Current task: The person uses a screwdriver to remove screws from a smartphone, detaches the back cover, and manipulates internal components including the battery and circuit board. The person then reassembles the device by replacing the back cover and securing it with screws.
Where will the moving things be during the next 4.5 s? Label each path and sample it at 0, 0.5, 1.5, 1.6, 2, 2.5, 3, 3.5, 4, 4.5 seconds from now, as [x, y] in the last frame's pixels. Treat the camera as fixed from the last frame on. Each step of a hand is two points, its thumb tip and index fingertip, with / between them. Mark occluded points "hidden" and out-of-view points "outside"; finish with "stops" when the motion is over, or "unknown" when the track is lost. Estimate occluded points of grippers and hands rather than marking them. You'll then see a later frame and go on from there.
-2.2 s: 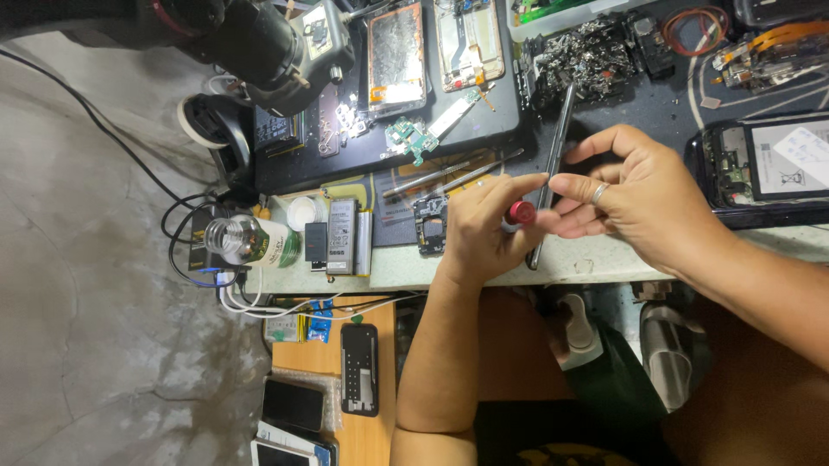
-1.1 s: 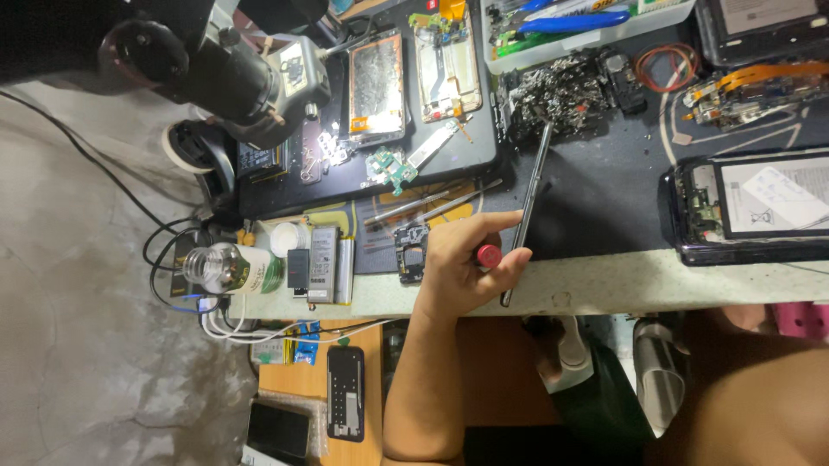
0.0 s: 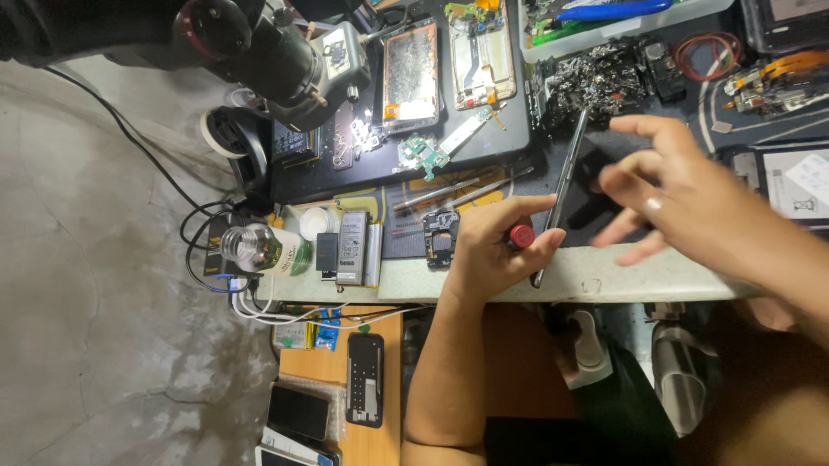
opened smartphone with black battery: [561, 197] [601, 148] [614, 205] [608, 215] [594, 220] [574, 223] [574, 223] [580, 215] [587, 206] [590, 211]
red-capped precision screwdriver: [519, 237] [500, 226] [487, 239] [465, 233] [491, 211] [466, 217] [460, 219] [388, 219] [467, 138] [493, 150]
left hand: [560, 233]/[551, 198] [518, 188]/[513, 184] [530, 231]/[500, 199] [507, 219]/[483, 190] [504, 187]/[494, 189] [478, 178]/[474, 182] [470, 185]/[467, 184] [406, 208]/[418, 185] [488, 151]/[472, 118] [503, 153]/[480, 123]
right hand: [616, 173]/[631, 130] [627, 171]/[629, 119] [659, 246]/[646, 191] [662, 267]/[639, 208] [691, 213]/[623, 204] [558, 178]/[551, 180] [573, 125]/[575, 124] [559, 260]/[537, 193] [561, 252]/[533, 202] [571, 260]/[535, 196]

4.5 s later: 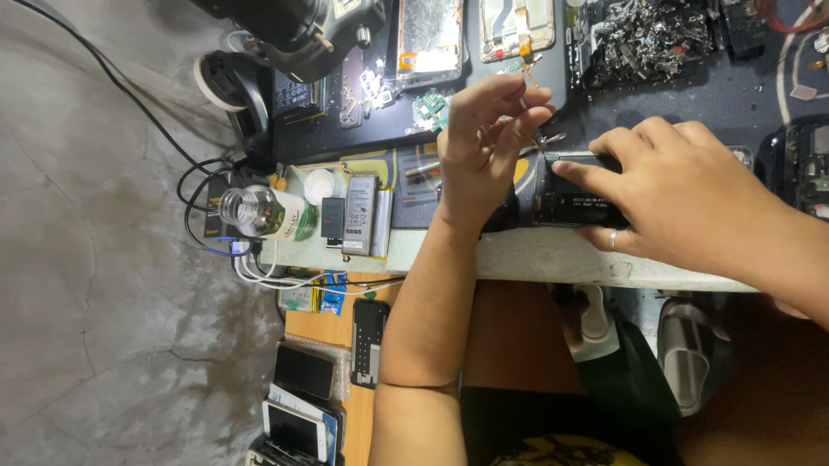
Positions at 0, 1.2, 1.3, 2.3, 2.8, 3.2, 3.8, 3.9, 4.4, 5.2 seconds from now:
opened smartphone with black battery: [630, 189] [632, 192] [631, 193] [647, 191] [638, 192] [639, 191] [647, 193] stops
red-capped precision screwdriver: [526, 114] [531, 122] [530, 123] [546, 120] [536, 122] [540, 123] [541, 114] stops
left hand: [537, 117]/[513, 80] [541, 122]/[522, 85] [542, 122]/[523, 88] [549, 123]/[533, 85] [545, 123]/[526, 87] [546, 122]/[534, 89] [561, 125]/[531, 88] [557, 122]/[532, 84] [546, 120]/[529, 82] [546, 122]/[533, 86]

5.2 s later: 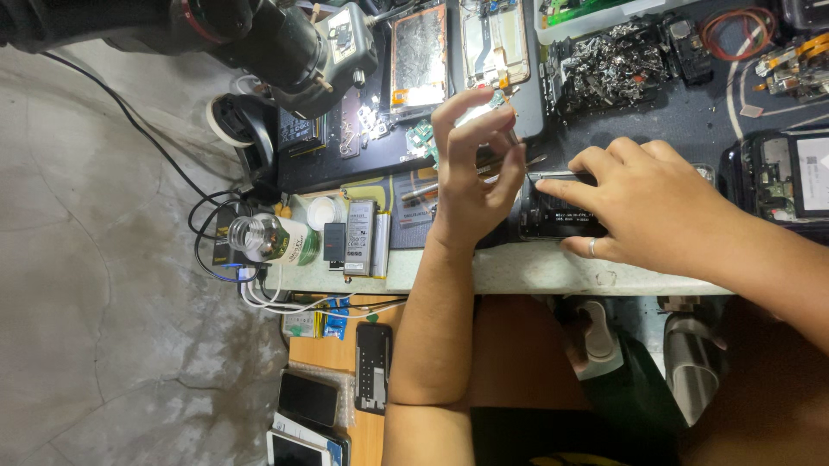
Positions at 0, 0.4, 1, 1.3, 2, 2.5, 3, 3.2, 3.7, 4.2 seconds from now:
red-capped precision screwdriver: [512, 137] [516, 138] [496, 136] [492, 136] [513, 135] [523, 137] [525, 136] [515, 138] stops
left hand: [519, 144]/[502, 113] [518, 144]/[503, 111] [510, 138]/[465, 103] [500, 137]/[455, 104] [526, 136]/[495, 104] [530, 142]/[508, 106] [531, 150]/[509, 117] [533, 142]/[501, 111] [528, 140]/[501, 107] [524, 142]/[502, 113]
right hand: [568, 252]/[542, 182] [568, 250]/[546, 182] [559, 207]/[556, 172] [557, 184]/[561, 177] [561, 218]/[557, 173] stops

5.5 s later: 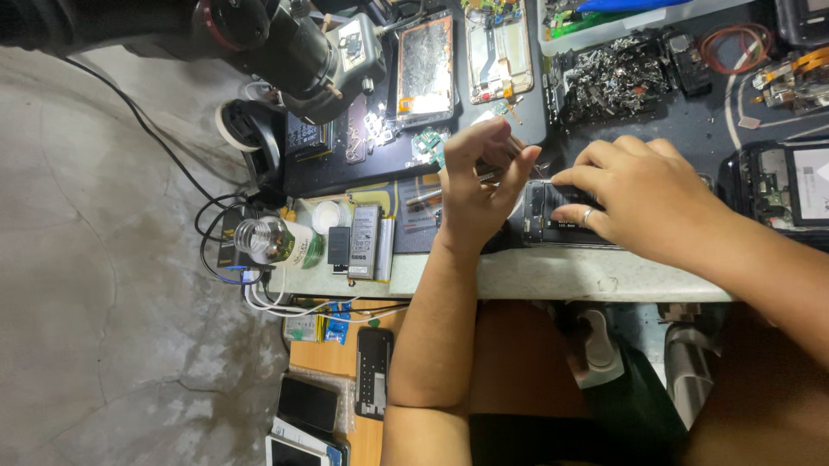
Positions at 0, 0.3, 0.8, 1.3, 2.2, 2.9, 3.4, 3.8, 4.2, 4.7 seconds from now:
left hand: [533, 151]/[494, 123] [528, 150]/[486, 122] [530, 149]/[492, 122] [533, 149]/[500, 120] [529, 148]/[494, 118] [531, 148]/[497, 116] [532, 148]/[498, 116] [526, 147]/[486, 116] [520, 143]/[476, 114] [531, 155]/[504, 125]
right hand: [562, 221]/[560, 183] [562, 208]/[560, 174] [552, 200]/[552, 177] [556, 179]/[558, 173] [547, 180]/[561, 169] [547, 178]/[557, 166] [559, 177]/[556, 169] [545, 174]/[551, 168] [537, 163]/[542, 158] [563, 251]/[550, 175]

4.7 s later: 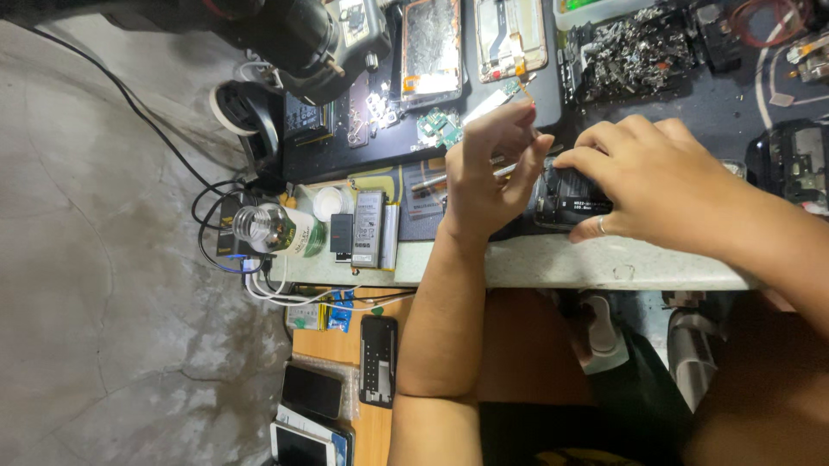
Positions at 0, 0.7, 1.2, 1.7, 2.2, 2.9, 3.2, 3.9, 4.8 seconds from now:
left hand: [545, 136]/[517, 103] [548, 137]/[521, 107] [546, 139]/[523, 101] [554, 138]/[522, 102] [546, 143]/[524, 108] [552, 147]/[533, 113] [546, 140]/[529, 109] [541, 134]/[529, 102] [539, 133]/[524, 98]

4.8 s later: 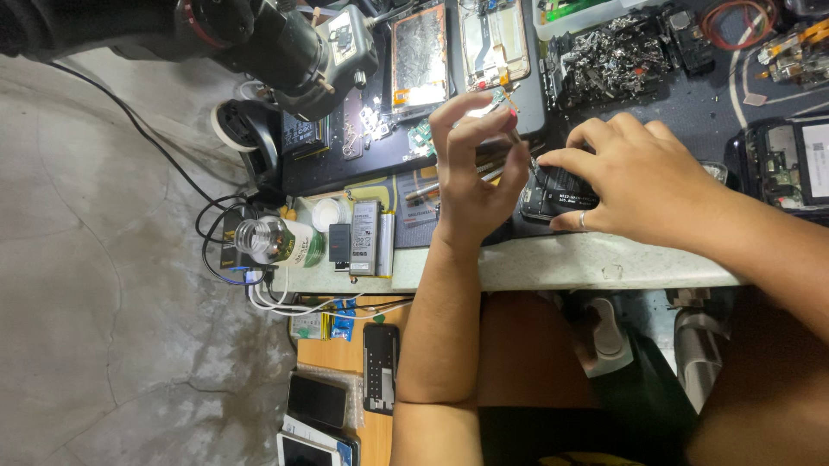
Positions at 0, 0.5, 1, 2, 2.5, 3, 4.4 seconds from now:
right hand: [555, 234]/[545, 158] [555, 234]/[543, 158] [553, 213]/[545, 164] [548, 187]/[544, 169] stops

